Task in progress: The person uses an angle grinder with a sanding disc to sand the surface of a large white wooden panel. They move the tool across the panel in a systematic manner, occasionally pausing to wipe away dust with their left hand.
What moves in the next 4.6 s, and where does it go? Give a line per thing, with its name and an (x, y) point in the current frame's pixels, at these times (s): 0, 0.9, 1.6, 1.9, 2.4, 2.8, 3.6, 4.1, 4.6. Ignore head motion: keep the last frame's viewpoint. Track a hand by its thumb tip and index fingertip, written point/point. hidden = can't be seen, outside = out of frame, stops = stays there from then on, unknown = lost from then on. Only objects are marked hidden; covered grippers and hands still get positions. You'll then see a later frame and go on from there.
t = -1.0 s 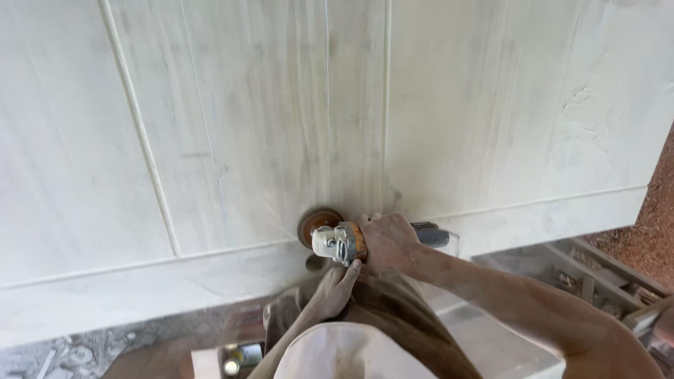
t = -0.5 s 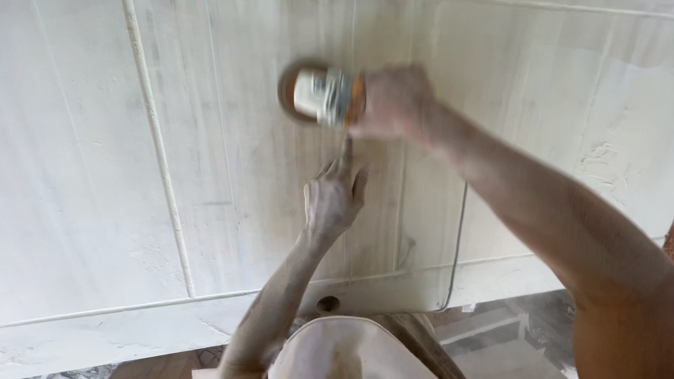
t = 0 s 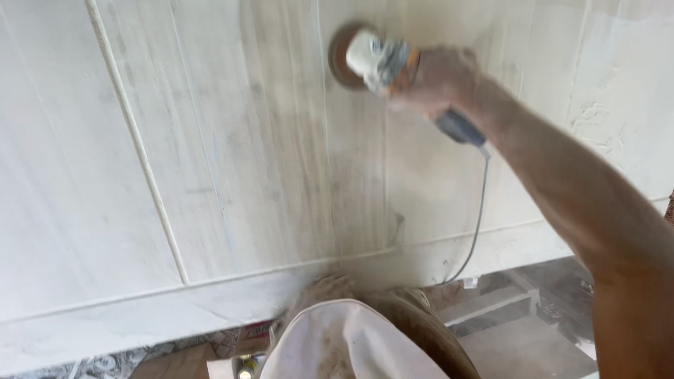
orange corded angle grinder with sanding disc: (402, 69) (399, 69) (451, 49) (431, 191) (415, 74) outside (445, 188) (478, 129) outside
left hand: (341, 292)/(341, 277) (283, 97)/(275, 78) (285, 105)/(276, 81) (283, 113)/(275, 92) (300, 109)/(288, 83) (298, 105)/(286, 81) (282, 87)/(266, 59) (280, 90)/(264, 56) (275, 90)/(260, 58)
right hand: (392, 105)/(417, 84) (401, 96)/(417, 69) (443, 83)/(462, 56) (429, 211)/(441, 176) (411, 100)/(428, 73) outside (445, 208)/(455, 173) (478, 151)/(486, 118) outside

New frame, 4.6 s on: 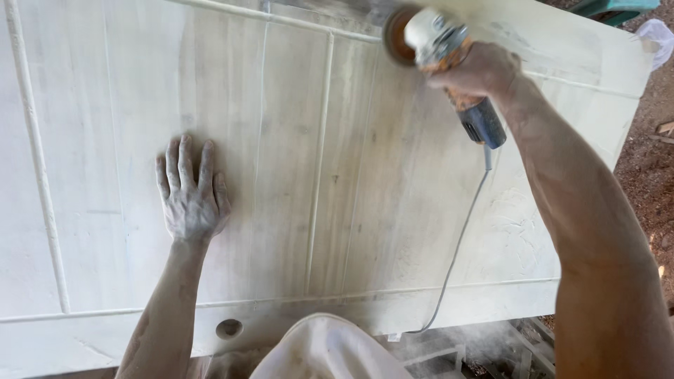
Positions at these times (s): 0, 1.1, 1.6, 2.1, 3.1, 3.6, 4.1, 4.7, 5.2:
orange corded angle grinder with sanding disc: (447, 59) (320, 357) outside (374, 369) (473, 283) (476, 276) (462, 111) (445, 151) (437, 243)
left hand: (220, 172)/(209, 140) (244, 242)/(240, 208) (301, 284)/(313, 252) (313, 322)/(331, 295) (480, 323)/(466, 307) (474, 285)/(458, 272) (466, 115)/(448, 129) (446, 167)/(453, 181) (442, 263)/(443, 267)
right hand: (433, 83)/(446, 68) outside/(324, 370) outside outside/(370, 375) (473, 294)/(476, 283) (475, 297)/(471, 261) (460, 126)/(458, 98) (443, 169)/(437, 132) (441, 259)/(428, 224)

